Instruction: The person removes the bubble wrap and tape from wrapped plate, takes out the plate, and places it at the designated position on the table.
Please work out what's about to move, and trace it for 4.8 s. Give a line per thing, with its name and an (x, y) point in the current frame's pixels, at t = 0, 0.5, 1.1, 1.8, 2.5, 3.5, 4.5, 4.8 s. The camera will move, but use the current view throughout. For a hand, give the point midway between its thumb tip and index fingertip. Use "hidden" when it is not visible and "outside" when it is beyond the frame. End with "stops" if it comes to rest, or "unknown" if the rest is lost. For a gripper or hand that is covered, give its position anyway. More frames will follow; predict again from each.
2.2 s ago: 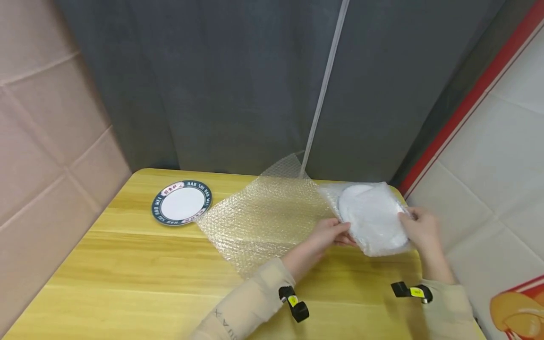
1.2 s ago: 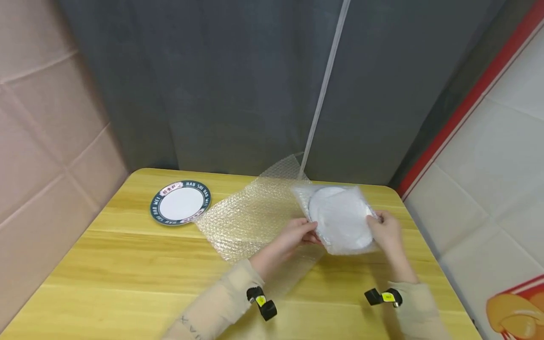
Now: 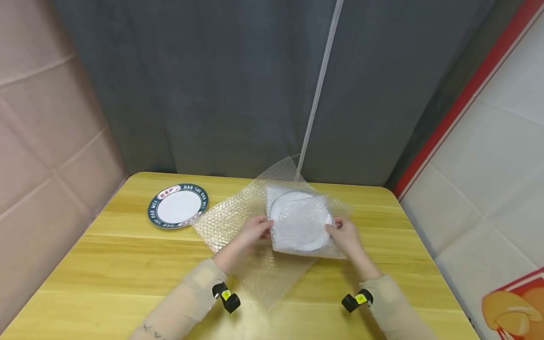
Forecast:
white blue-rimmed plate with flower emblem: (300, 221) (292, 221) (286, 222) stops
clear bubble wrap sheet: (301, 222) (292, 222) (287, 223) stops
left hand: (274, 226) (264, 223) (261, 219) (263, 232) (259, 225) stops
right hand: (331, 228) (321, 227) (315, 229) (312, 230) (305, 224) (269, 228) stops

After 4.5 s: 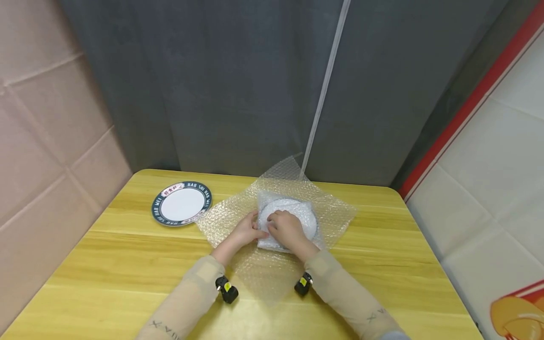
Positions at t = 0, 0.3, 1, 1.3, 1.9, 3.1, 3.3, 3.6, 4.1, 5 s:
right hand: (268, 224) (268, 225) (271, 220) (274, 221) (281, 230) (302, 230) (307, 228) (313, 225) (325, 224) (341, 227)

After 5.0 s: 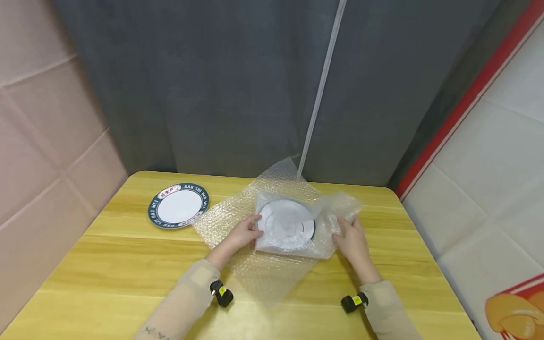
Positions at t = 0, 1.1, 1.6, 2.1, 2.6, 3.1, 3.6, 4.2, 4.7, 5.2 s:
left hand: (261, 225) (266, 236) (268, 244) (272, 258) (273, 263) (269, 259) (256, 249) (238, 242) (236, 248) (236, 248)
right hand: (339, 227) (339, 231) (335, 226) (331, 223) (328, 216) (327, 213) (326, 215) (326, 215) (325, 210) (324, 210)

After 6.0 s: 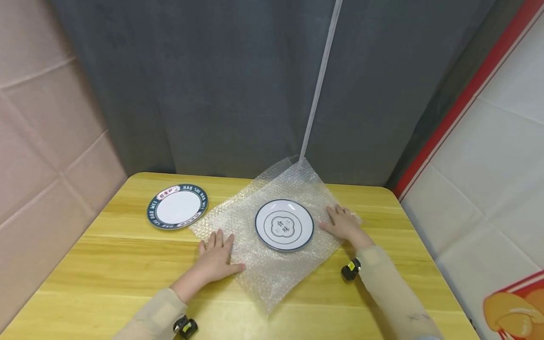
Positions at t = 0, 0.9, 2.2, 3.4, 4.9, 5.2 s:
white blue-rimmed plate with flower emblem: (284, 225) (284, 225) (284, 226) (283, 225) (263, 211) (256, 209)
left hand: (236, 251) (250, 248) (259, 230) (259, 229) (237, 221) (230, 218)
right hand: (324, 216) (327, 228) (323, 240) unknown

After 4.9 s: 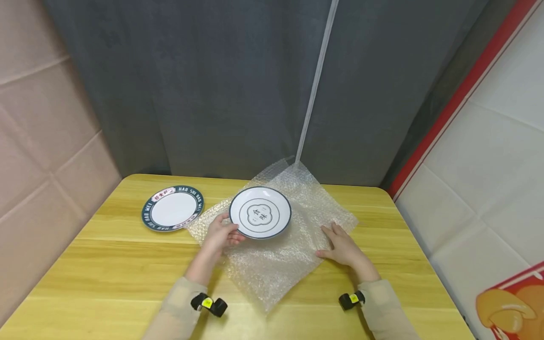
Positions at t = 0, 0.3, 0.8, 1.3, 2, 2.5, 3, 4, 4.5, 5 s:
white blue-rimmed plate with flower emblem: (260, 212) (253, 210) (243, 207) (229, 203) (204, 198) (190, 196) (177, 199) (167, 206) stops
left hand: (234, 222) (227, 220) (215, 217) (201, 215) (175, 213) (163, 214) (150, 217) (146, 225) stops

